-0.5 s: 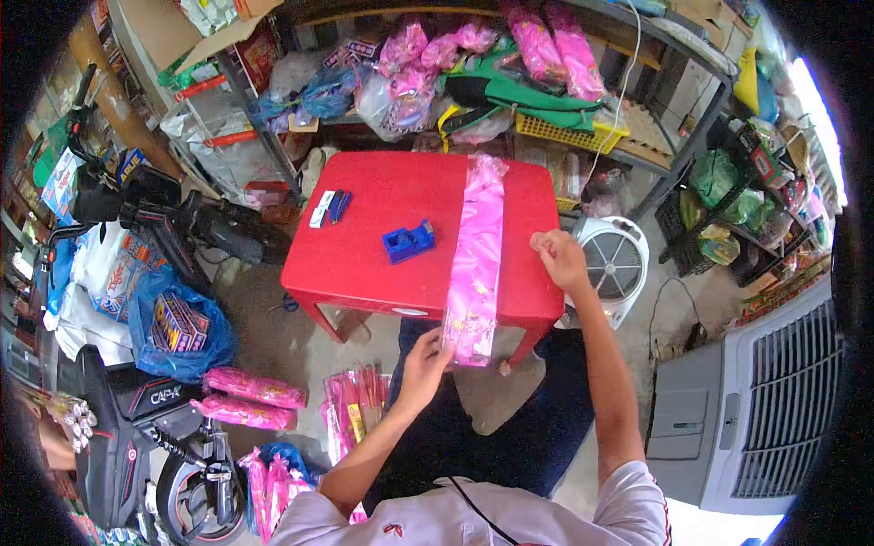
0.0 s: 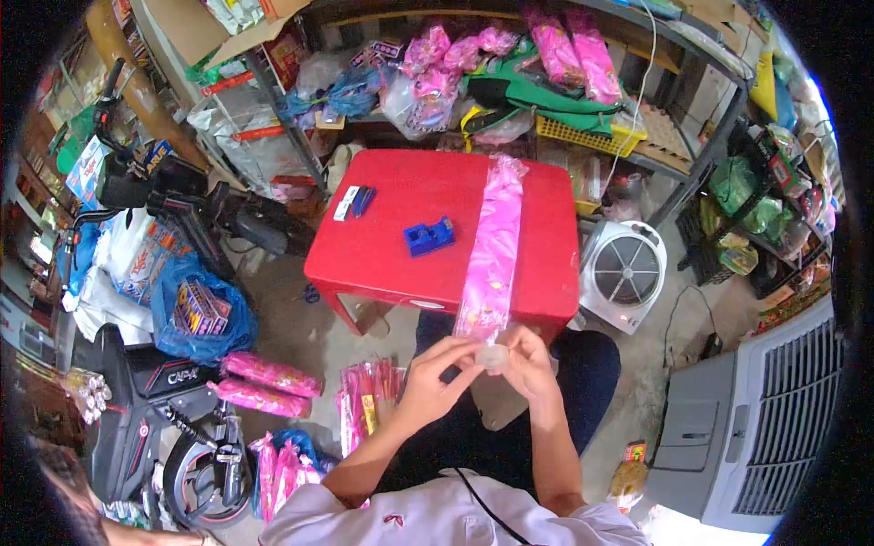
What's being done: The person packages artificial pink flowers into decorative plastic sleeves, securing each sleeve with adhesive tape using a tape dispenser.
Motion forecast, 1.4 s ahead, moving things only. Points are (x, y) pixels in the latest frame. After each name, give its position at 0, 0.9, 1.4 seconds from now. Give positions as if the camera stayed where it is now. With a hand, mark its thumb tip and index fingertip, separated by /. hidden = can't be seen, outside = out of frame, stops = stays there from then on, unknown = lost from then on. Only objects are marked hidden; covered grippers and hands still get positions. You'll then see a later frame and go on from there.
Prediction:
small roll of clear tape: (493, 358) (515, 357) (507, 354)
left hand: (481, 370)/(480, 343) (503, 371)/(503, 351) (492, 366)/(497, 350)
right hand: (514, 353)/(510, 349) (521, 371)/(528, 341) (522, 358)/(525, 349)

